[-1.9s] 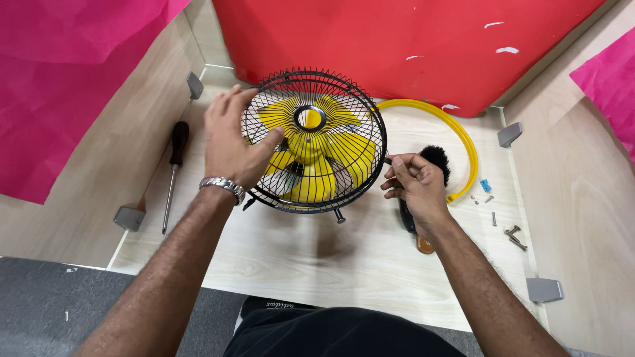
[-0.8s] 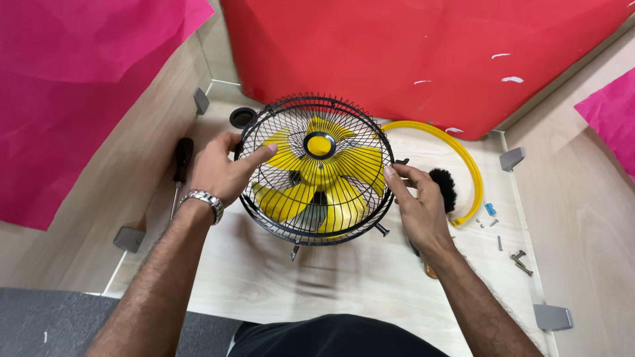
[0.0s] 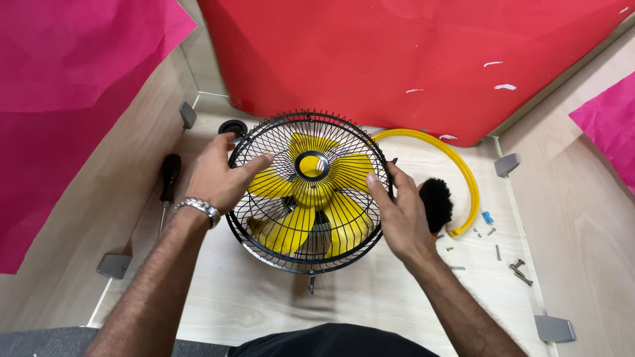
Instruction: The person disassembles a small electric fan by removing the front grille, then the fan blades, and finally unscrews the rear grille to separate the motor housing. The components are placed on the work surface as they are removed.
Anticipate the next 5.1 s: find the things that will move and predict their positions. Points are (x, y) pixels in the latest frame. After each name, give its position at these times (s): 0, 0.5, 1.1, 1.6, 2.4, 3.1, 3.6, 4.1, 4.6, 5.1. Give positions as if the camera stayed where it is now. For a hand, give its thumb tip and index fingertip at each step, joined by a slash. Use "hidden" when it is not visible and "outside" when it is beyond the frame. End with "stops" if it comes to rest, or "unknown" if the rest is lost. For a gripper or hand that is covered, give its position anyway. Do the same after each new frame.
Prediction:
black wire front grille: (311, 183) (318, 185) (307, 191) (313, 190) (327, 99) (389, 149) (343, 124) (238, 108) (251, 122) (248, 140)
yellow fan blades: (312, 191) (315, 193) (315, 193) (315, 193) (315, 193) (315, 193) (315, 193) (324, 196) (357, 213) (359, 211)
rear grille with motor housing: (310, 201) (313, 203) (313, 203) (313, 203) (313, 203) (313, 203) (313, 203) (321, 205) (353, 223) (355, 221)
left hand: (270, 159)/(232, 138) (296, 177)/(244, 146) (279, 152)/(238, 133) (262, 163)/(227, 144) (191, 24)/(211, 92) (270, 98)/(281, 86) (256, 120)/(274, 126) (185, 128)/(203, 128) (206, 152)/(222, 149) (212, 160)/(219, 166)
right hand: (373, 177)/(390, 165) (372, 152)/(395, 143) (359, 183)/(389, 170) (362, 152)/(383, 152) (480, 84)/(455, 91) (497, 140)/(495, 99) (473, 140)/(443, 140) (386, 212)/(372, 213) (422, 226)/(410, 231) (420, 224)/(409, 230)

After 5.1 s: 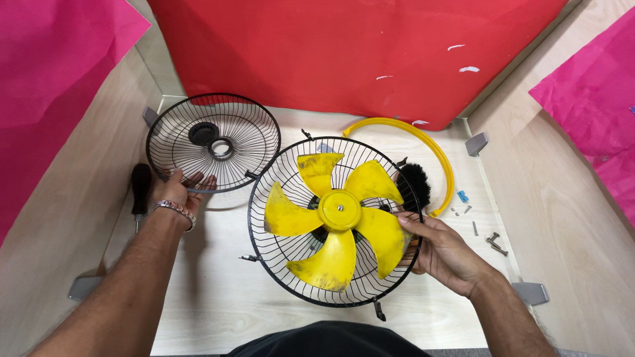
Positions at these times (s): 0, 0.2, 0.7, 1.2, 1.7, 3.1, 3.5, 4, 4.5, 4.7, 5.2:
black wire front grille: (214, 143) (211, 144) (213, 167) stops
yellow fan blades: (339, 210) (340, 210) (338, 208) (338, 209) (332, 201) (332, 206) (317, 207) (318, 208) (279, 190) (281, 184) (293, 164)
rear grille with motor housing: (336, 221) (336, 221) (335, 220) (336, 220) (329, 212) (330, 216) (317, 218) (315, 218) (287, 202) (288, 198) (307, 186)
left hand: (177, 169)/(186, 173) (174, 162)/(178, 177) (203, 160)/(179, 165) (266, 174)/(266, 184) (248, 173)/(258, 191) (254, 192)/(252, 189) (247, 190)/(231, 177) (350, 314)/(324, 200) (304, 262)/(280, 177) (303, 246)/(288, 168) (287, 220)/(301, 187)
right hand: (401, 215)/(390, 221) (404, 217)/(395, 223) (404, 209)/(393, 216) (390, 180)/(411, 167) (375, 240)/(382, 240) (403, 213)/(388, 225) (395, 212)/(372, 219) (400, 204)/(370, 215) (336, 219)/(338, 200) (308, 247)/(323, 197) (310, 237)/(322, 189)

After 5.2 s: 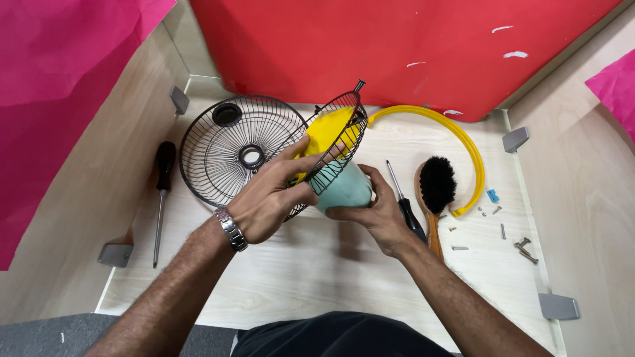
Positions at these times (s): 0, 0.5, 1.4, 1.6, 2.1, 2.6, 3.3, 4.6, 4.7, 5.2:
black wire front grille: (247, 152) (247, 152) (249, 142) (232, 126) (228, 133) stops
yellow fan blades: (319, 142) (387, 138) (407, 168) (397, 172) (366, 167) (348, 182) (341, 173) (347, 177) stops
rear grille with motor housing: (332, 164) (387, 163) (411, 187) (401, 189) (370, 182) (347, 190) (341, 182) (345, 185) stops
left hand: (312, 197)/(326, 166) (408, 221)/(404, 125) (268, 200)/(274, 187) (249, 183)/(254, 171) (294, 170)/(306, 172) (280, 190)/(282, 161) (267, 159)/(293, 172) (362, 203)/(335, 150) (362, 202)/(337, 154) (356, 202)/(319, 199)
right hand: (332, 217)/(348, 170) (396, 209)/(394, 174) (412, 240)/(398, 211) (408, 245)/(398, 213) (375, 236)/(375, 205) (368, 224)/(373, 192) (359, 224)/(359, 208) (437, 195)/(428, 198) (440, 202)/(432, 204) (429, 227)/(443, 220)

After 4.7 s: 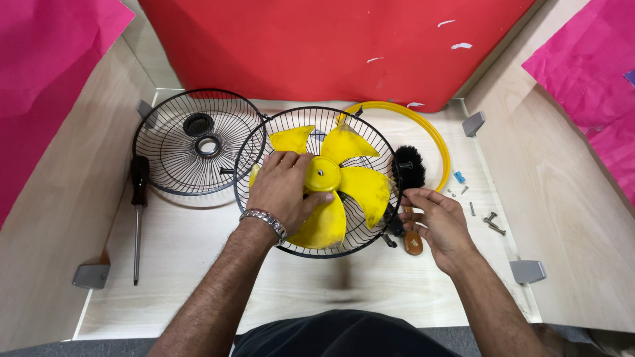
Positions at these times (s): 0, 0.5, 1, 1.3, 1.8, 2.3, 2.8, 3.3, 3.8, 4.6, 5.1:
left hand: (336, 199)/(309, 155) (330, 199)/(294, 201) (303, 189)/(305, 171) (262, 168)/(246, 148) (224, 152)/(235, 157) (220, 156)/(232, 163) (222, 156)/(236, 163) (220, 149)/(248, 165) (210, 142)/(247, 167) (208, 152)/(233, 167) (232, 149)/(225, 169)
right hand: (410, 193)/(402, 196) (403, 218)/(415, 211) (419, 180)/(422, 181) (322, 188)/(342, 159) (327, 209)/(294, 184) (334, 201)/(295, 183) (329, 199)/(295, 181) (308, 207)/(319, 168) (329, 196)/(300, 190) (327, 208)/(294, 181) (338, 198)/(292, 182)

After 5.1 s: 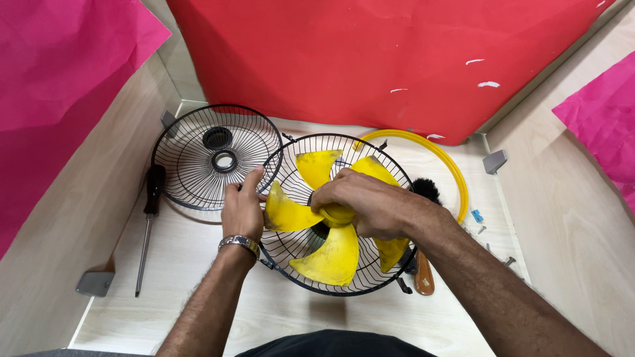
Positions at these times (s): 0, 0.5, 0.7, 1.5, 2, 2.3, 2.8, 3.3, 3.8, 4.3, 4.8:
yellow fan blades: (337, 209) (338, 190) (336, 192) (348, 181) (336, 136) (352, 133) (362, 196) (307, 126) (221, 137) (218, 153) (223, 161)
left hand: (259, 170)/(248, 187) (306, 163)/(286, 164) (300, 163)/(285, 164) (293, 162)/(290, 153) (291, 157)/(281, 159) (260, 135)/(288, 154) (297, 165)/(298, 162) (244, 155)/(256, 155) (186, 173)/(193, 170) (194, 185)/(190, 190) (216, 176)/(195, 179)
right hand: (359, 228)/(314, 208) (361, 212)/(313, 187) (360, 212)/(312, 189) (368, 206)/(333, 167) (376, 172)/(375, 162) (405, 155)/(392, 141) (405, 155)/(402, 153) (415, 156)/(395, 161) (372, 196)/(369, 195) (372, 198)/(370, 196) (373, 203)/(374, 195)

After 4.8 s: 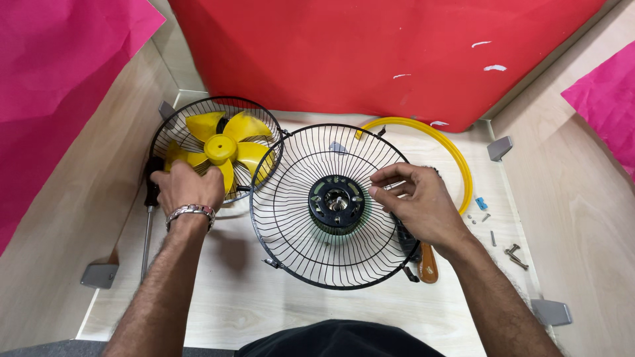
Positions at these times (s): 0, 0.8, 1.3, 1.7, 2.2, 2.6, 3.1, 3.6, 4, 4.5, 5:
black-handled screwdriver: (402, 228) (396, 221) (436, 198) (484, 174) (389, 169) (381, 164) (377, 166) (354, 167) (346, 185) (324, 163) (315, 162)
left hand: (213, 167)/(192, 170) (350, 225)/(329, 175) (353, 225)/(328, 177) (353, 225)/(329, 178) (352, 224)/(330, 176) (354, 224)/(330, 176) (355, 224)/(330, 176) (355, 225)/(331, 177) (355, 224)/(332, 177) (343, 201)/(326, 194) (340, 200)/(332, 195)
right hand: (373, 189)/(374, 182) (390, 245)/(407, 229) (452, 190)/(456, 182) (505, 138)/(510, 141) (414, 132)/(421, 128) (401, 129)/(411, 125) (391, 127)/(400, 123) (359, 127)/(373, 126) (354, 149)/(359, 138) (343, 127)/(383, 157) (343, 152)/(362, 148)

